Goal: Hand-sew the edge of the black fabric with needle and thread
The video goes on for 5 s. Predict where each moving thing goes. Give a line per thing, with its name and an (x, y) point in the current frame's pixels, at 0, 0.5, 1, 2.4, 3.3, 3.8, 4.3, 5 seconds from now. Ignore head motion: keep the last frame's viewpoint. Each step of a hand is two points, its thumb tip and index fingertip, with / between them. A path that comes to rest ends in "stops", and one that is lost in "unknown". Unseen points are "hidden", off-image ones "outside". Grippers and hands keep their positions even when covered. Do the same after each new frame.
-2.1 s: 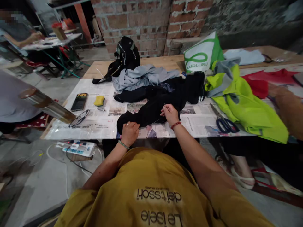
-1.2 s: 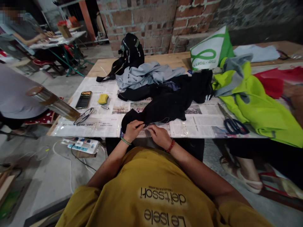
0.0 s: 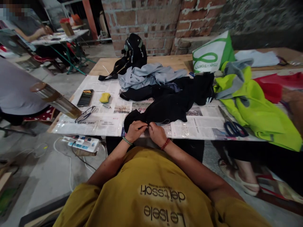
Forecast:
sewing needle with thread: (148, 125) (147, 122) (148, 122) (153, 111) (180, 84) (162, 104) (173, 105) (172, 105)
left hand: (146, 126)/(148, 125) (146, 126)/(148, 124) (145, 126)/(148, 125) (145, 126)/(146, 125) (145, 125)/(146, 124) (145, 125)/(146, 125) (142, 125)/(143, 122) (150, 128)/(154, 121)
right hand: (150, 127)/(148, 128) (150, 125)/(149, 124) (148, 121)/(147, 123) (151, 108)/(153, 110) (188, 73)/(187, 76) (162, 101)/(163, 103) (173, 102)/(174, 104) (172, 104)/(172, 105)

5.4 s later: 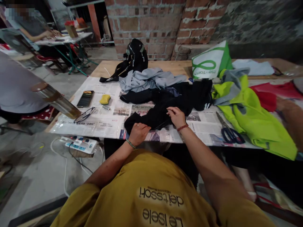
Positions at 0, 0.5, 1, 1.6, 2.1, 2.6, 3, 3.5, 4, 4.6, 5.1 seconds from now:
black garment with white stripes: (169, 104) (166, 108) (167, 108) (167, 108) (167, 109) (167, 108) (168, 109) stops
sewing needle with thread: (167, 110) (152, 125) (150, 125) (150, 121) (148, 123) (153, 115) (148, 130) stops
right hand: (168, 110)/(166, 109) (156, 126)/(152, 126) (154, 126)/(149, 126) (149, 120)/(150, 124) (148, 122)/(150, 126) (155, 117)/(152, 115) (152, 131)/(149, 131) (151, 131)/(150, 130) (146, 129)/(147, 132) (146, 129)/(147, 133) (149, 131)/(149, 134)

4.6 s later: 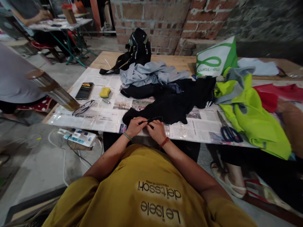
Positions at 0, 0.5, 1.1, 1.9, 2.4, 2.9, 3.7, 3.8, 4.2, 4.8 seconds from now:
sewing needle with thread: (148, 123) (148, 124) (148, 120) (148, 118) (149, 117) (155, 101) (172, 79) (168, 84) (167, 108) (170, 105)
left hand: (146, 122)/(148, 122) (146, 122)/(147, 121) (146, 121)/(147, 121) (146, 120)/(146, 121) (145, 121)/(144, 124) (146, 121)/(145, 123) (146, 120)/(145, 122) (146, 121)/(146, 122) (149, 123)/(149, 123) (133, 119)/(134, 118)
right hand: (147, 125)/(148, 128) (150, 126)/(150, 130) (149, 119)/(148, 119) (149, 118)/(148, 118) (152, 113)/(152, 115) (158, 96)/(157, 99) (179, 74)/(173, 76) (172, 82)/(167, 84) (169, 105)/(167, 107) (171, 104)/(169, 105)

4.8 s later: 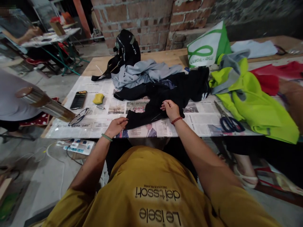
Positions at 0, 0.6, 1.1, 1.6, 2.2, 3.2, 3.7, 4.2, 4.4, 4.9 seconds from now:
sewing needle with thread: (163, 103) (163, 104) (165, 102) (162, 148) (146, 125) (146, 125) (145, 124) (147, 125) (147, 125) (145, 120)
left hand: (127, 122)/(129, 121) (145, 125)/(143, 121) (144, 123)/(146, 122) (143, 123)/(144, 123) (142, 123)/(144, 121) (142, 122)/(143, 122) (142, 123)/(144, 122) (144, 126)/(146, 126) (144, 125)/(146, 125) (143, 122)/(145, 121)
right hand: (164, 102)/(162, 103) (164, 102)/(162, 103) (166, 101)/(166, 100) (174, 148)/(173, 149) (148, 127)/(145, 128) (148, 127)/(145, 129) (147, 126)/(145, 127) (148, 126)/(148, 129) (148, 126)/(147, 127) (146, 122)/(145, 120)

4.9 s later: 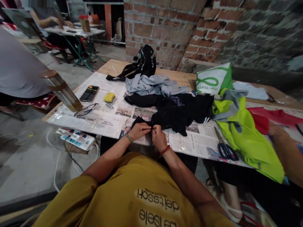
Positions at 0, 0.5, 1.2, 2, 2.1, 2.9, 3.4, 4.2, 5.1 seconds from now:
sewing needle with thread: (152, 128) (163, 123) (156, 130) (153, 128) (153, 128) (156, 124) (163, 108) (171, 91) (160, 125)
left hand: (150, 130)/(152, 129) (150, 129)/(153, 129) (150, 131)/(153, 130) (149, 130)/(153, 129) (149, 130)/(153, 129) (150, 132)/(152, 132) (149, 131)/(153, 131) (150, 131)/(152, 131) (147, 135)/(148, 136)
right hand: (153, 130)/(152, 128) (165, 124)/(165, 118) (156, 131)/(155, 131) (153, 130)/(153, 129) (153, 129)/(152, 129) (159, 121)/(160, 123) (166, 103)/(167, 106) (175, 86)/(172, 87) (161, 125)/(160, 125)

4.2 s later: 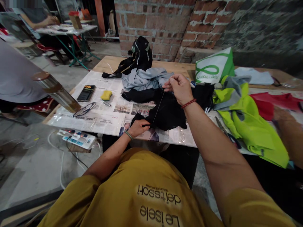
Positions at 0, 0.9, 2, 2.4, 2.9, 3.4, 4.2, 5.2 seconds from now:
sewing needle with thread: (167, 83) (159, 119) (147, 128) (146, 125) (145, 125) (153, 118) (143, 129) (146, 126)
left hand: (149, 126)/(151, 126) (146, 130)/(147, 131) (143, 133)/(145, 133) (143, 132)/(144, 132) (143, 132)/(145, 132) (141, 128)/(143, 128) (142, 128)/(142, 128) (144, 128)/(146, 127)
right hand: (171, 77)/(168, 78) (160, 119)/(159, 119) (150, 129)/(145, 129) (147, 125)/(147, 125) (145, 125)/(146, 129) (155, 122)/(151, 119) (144, 130)/(142, 129) (147, 126)/(147, 126)

